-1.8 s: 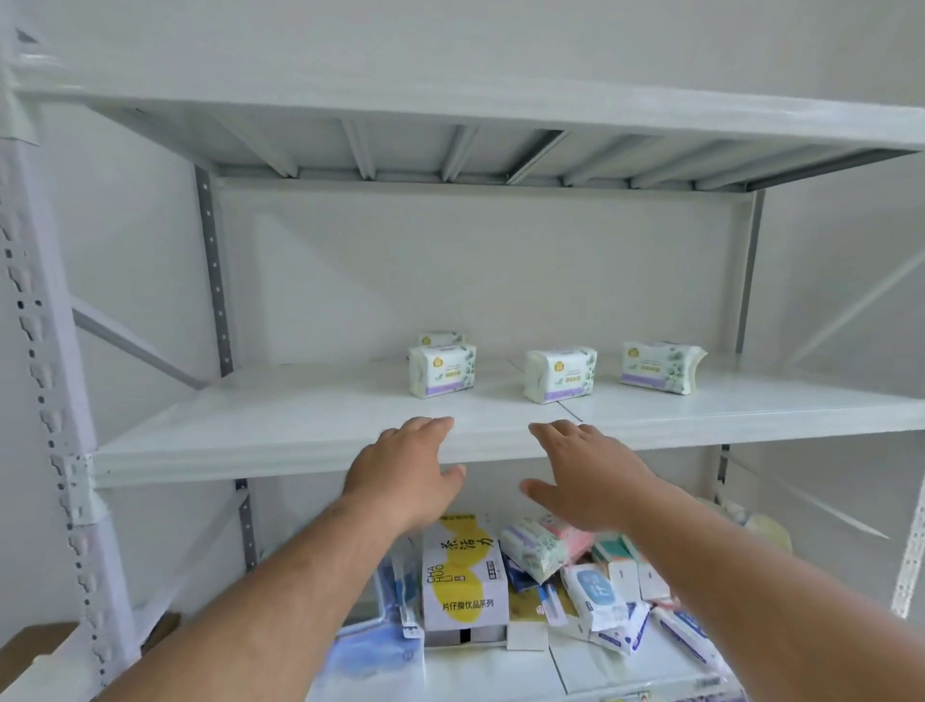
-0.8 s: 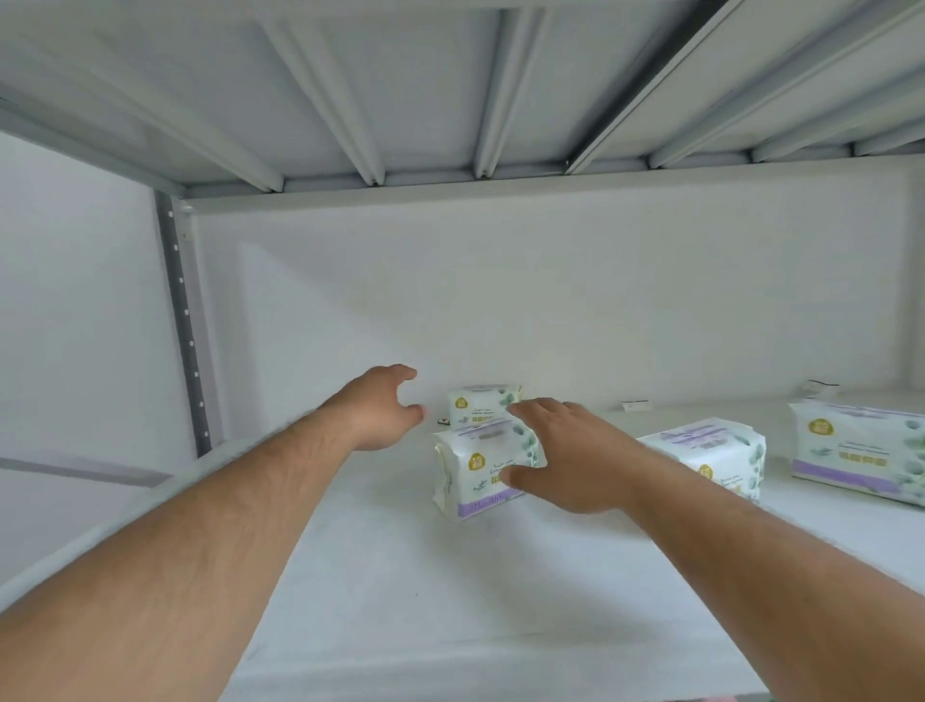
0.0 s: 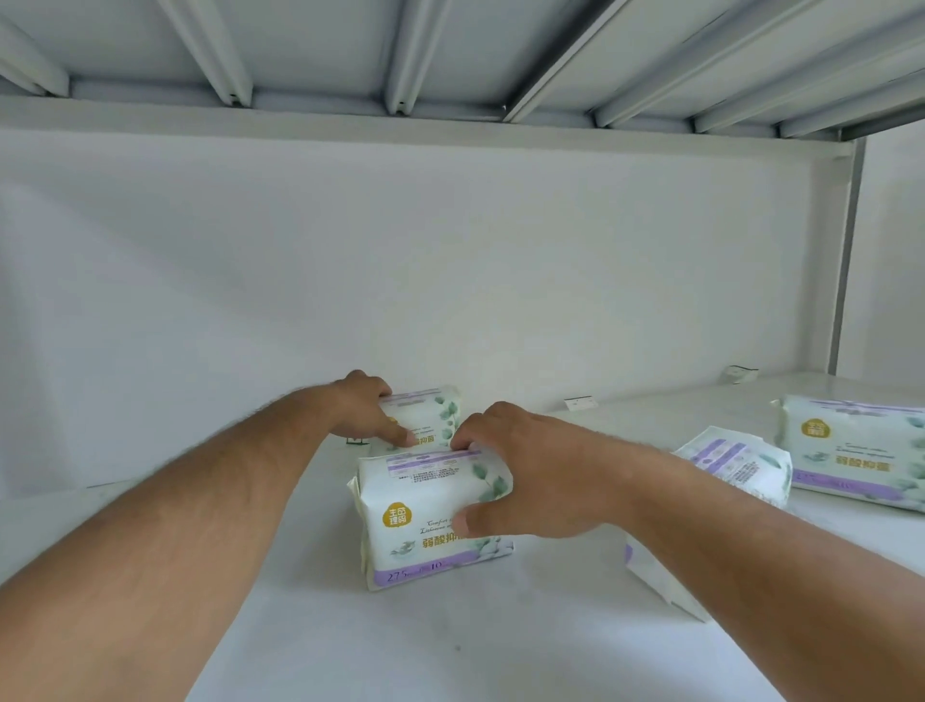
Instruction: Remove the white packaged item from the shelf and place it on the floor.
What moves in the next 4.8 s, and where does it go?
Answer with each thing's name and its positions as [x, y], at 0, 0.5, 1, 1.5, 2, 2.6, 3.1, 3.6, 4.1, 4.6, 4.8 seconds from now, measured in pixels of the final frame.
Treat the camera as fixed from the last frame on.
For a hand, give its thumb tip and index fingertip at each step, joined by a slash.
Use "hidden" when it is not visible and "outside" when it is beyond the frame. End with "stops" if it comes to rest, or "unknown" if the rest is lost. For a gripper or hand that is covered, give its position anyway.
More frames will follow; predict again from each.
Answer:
white sanitary pad pack with purple stripe: [419, 417] [405, 404] [396, 678] hidden hidden hidden hidden hidden outside outside outside
white sanitary pad pack with purple stripe: [431, 515] [433, 513] outside hidden hidden hidden hidden hidden outside outside outside
left hand: [414, 443]/[389, 392] [394, 424]/[381, 389] outside/[311, 574] unknown
right hand: [455, 522]/[450, 445] [466, 539]/[473, 477] unknown

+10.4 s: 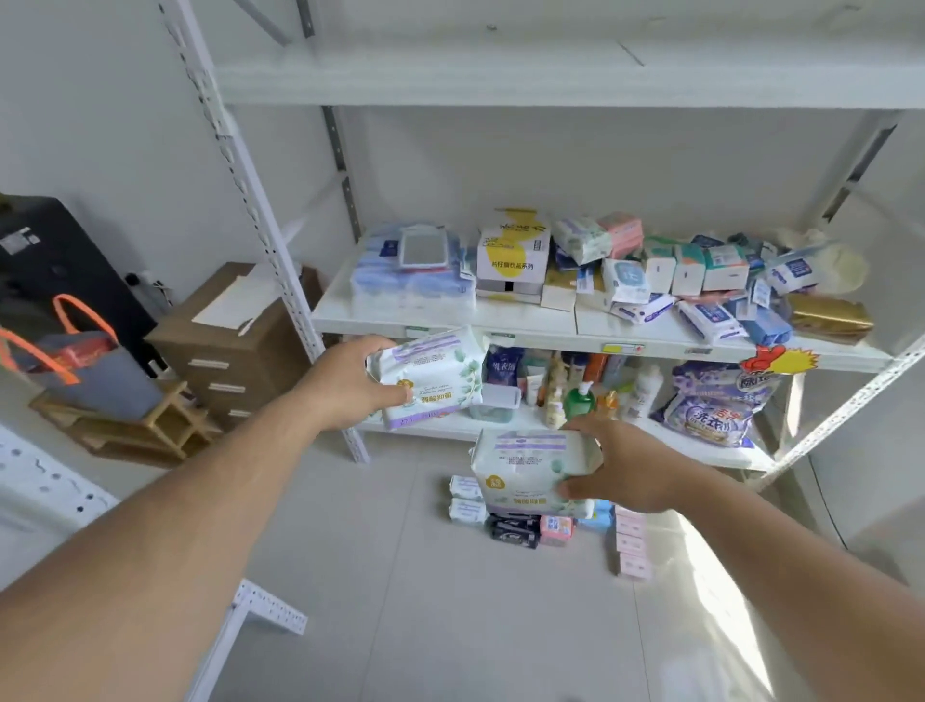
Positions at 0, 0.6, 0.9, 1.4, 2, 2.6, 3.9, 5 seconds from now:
white sanitary pad pack with purple stripe: [429, 376] [433, 451] [448, 468] [462, 529] [465, 533] [465, 530] [458, 519] [303, 162]
white sanitary pad pack with purple stripe: [533, 472] [508, 534] [506, 541] [481, 572] [465, 562] [462, 551] [474, 554] [436, 216]
left hand: [410, 396]/[405, 361] [416, 463]/[417, 433] [431, 476]/[434, 453] [447, 534]/[453, 516] [449, 540]/[454, 518] [444, 533]/[448, 517] [444, 527]/[444, 509] [275, 162]/[256, 120]
right hand: [557, 493]/[558, 436] [538, 554]/[532, 513] [533, 559]/[523, 530] [500, 586]/[496, 566] [481, 575]/[480, 557] [479, 563]/[490, 543] [487, 571]/[488, 553] [462, 242]/[467, 186]

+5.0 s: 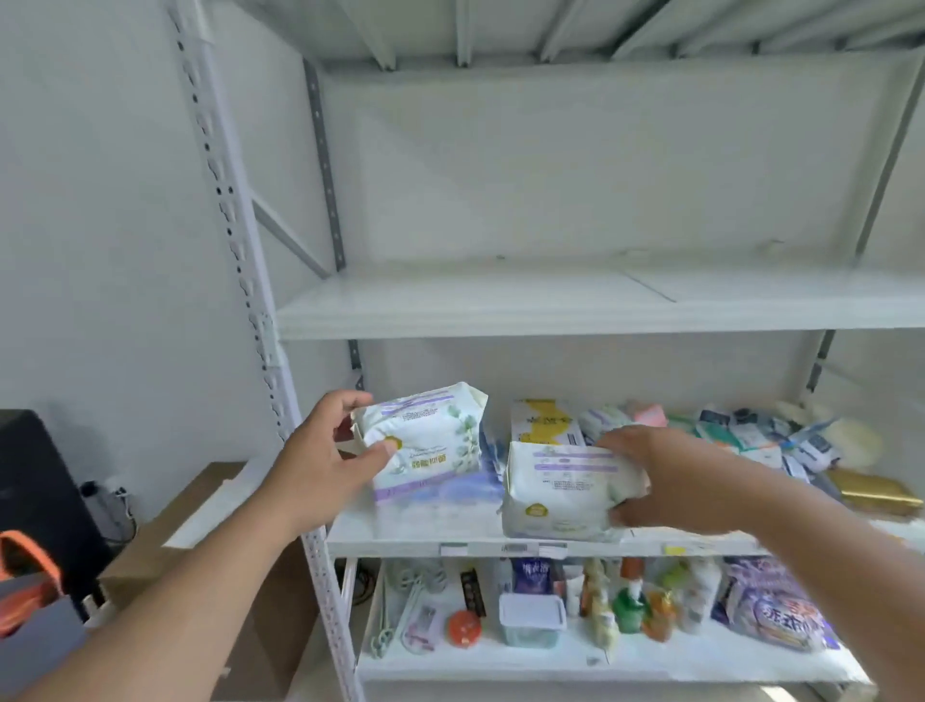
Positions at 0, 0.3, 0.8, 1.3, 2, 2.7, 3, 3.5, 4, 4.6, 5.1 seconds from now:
white sanitary pad pack with purple stripe: [421, 440] [368, 337] [372, 231] [381, 240] [382, 256] [378, 260] [389, 244] stops
white sanitary pad pack with purple stripe: [572, 491] [526, 385] [500, 263] [481, 254] [438, 245] [415, 252] [387, 260] stops
left hand: [395, 445]/[375, 403] [324, 324]/[312, 286] [340, 203]/[334, 187] [356, 216]/[354, 209] [363, 239]/[362, 231] [363, 247]/[358, 230] [349, 228]/[354, 239] [361, 258]/[366, 253] [360, 246]/[356, 243] [435, 278]/[423, 252] [480, 311]/[460, 286]
right hand: [607, 519]/[588, 448] [564, 411]/[559, 363] [522, 271]/[525, 238] [499, 260]/[500, 239] [446, 248]/[452, 233] [425, 252]/[429, 237] [397, 257]/[403, 239] [401, 268]/[406, 257] [401, 262]/[426, 249] [452, 283]/[463, 264] [495, 313]/[508, 298]

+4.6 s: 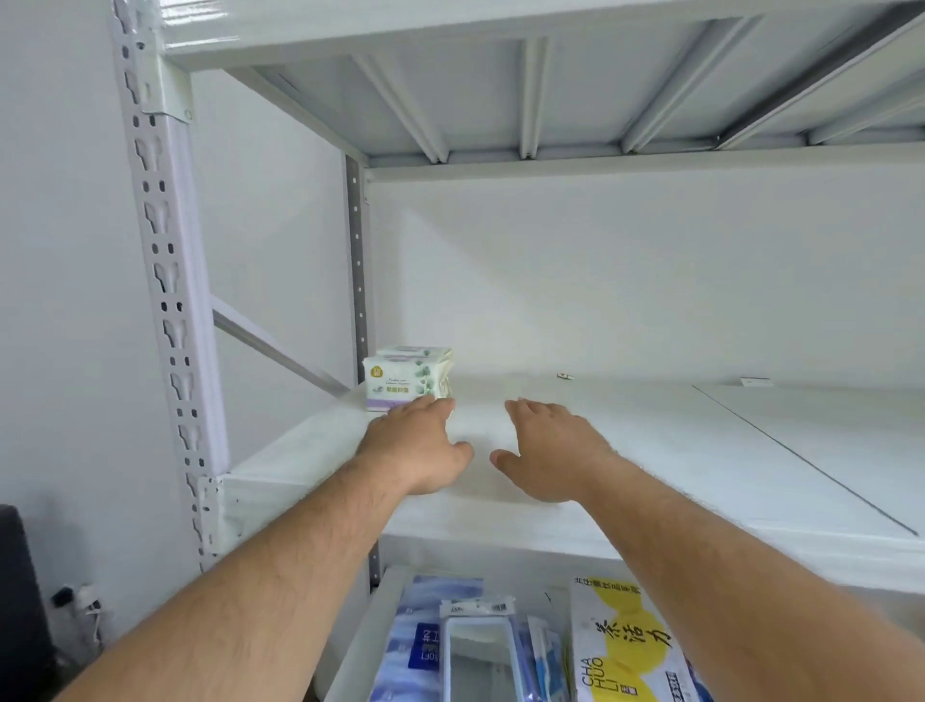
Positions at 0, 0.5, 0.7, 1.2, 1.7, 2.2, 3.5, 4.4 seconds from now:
left hand: [465, 438]/[452, 390] [538, 559]/[502, 483] [539, 670]/[498, 563] outside unknown
right hand: [492, 447]/[511, 410] [570, 564]/[592, 513] [575, 692]/[595, 600] outside unknown

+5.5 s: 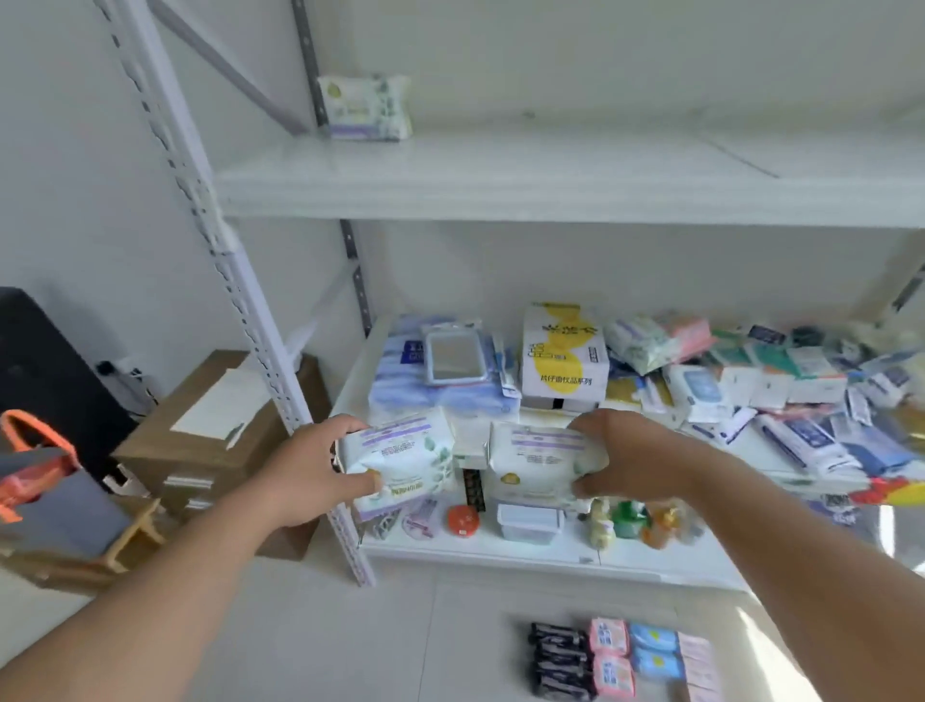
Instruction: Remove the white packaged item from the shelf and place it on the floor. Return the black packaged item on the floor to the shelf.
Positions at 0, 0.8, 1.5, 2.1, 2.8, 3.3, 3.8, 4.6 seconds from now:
white sanitary pad pack with purple stripe: [400, 460] [293, 73] [342, 118] [357, 119] [354, 94] stops
white sanitary pad pack with purple stripe: [545, 462] [534, 102] [419, 62] [410, 59] [312, 98] [312, 101] [308, 95] [368, 80]
left hand: [378, 487]/[375, 442] [259, 95]/[246, 43] [324, 110]/[325, 87] [333, 110]/[331, 81] [315, 96]/[316, 85] [314, 121]/[313, 99] [309, 111]/[270, 66] [542, 254]/[511, 184]
right hand: [577, 490]/[568, 441] [576, 149]/[574, 92] [462, 93]/[468, 57] [453, 94]/[457, 59] [351, 118]/[369, 95] [356, 137]/[370, 116] [379, 131]/[424, 105] [598, 265]/[609, 204]

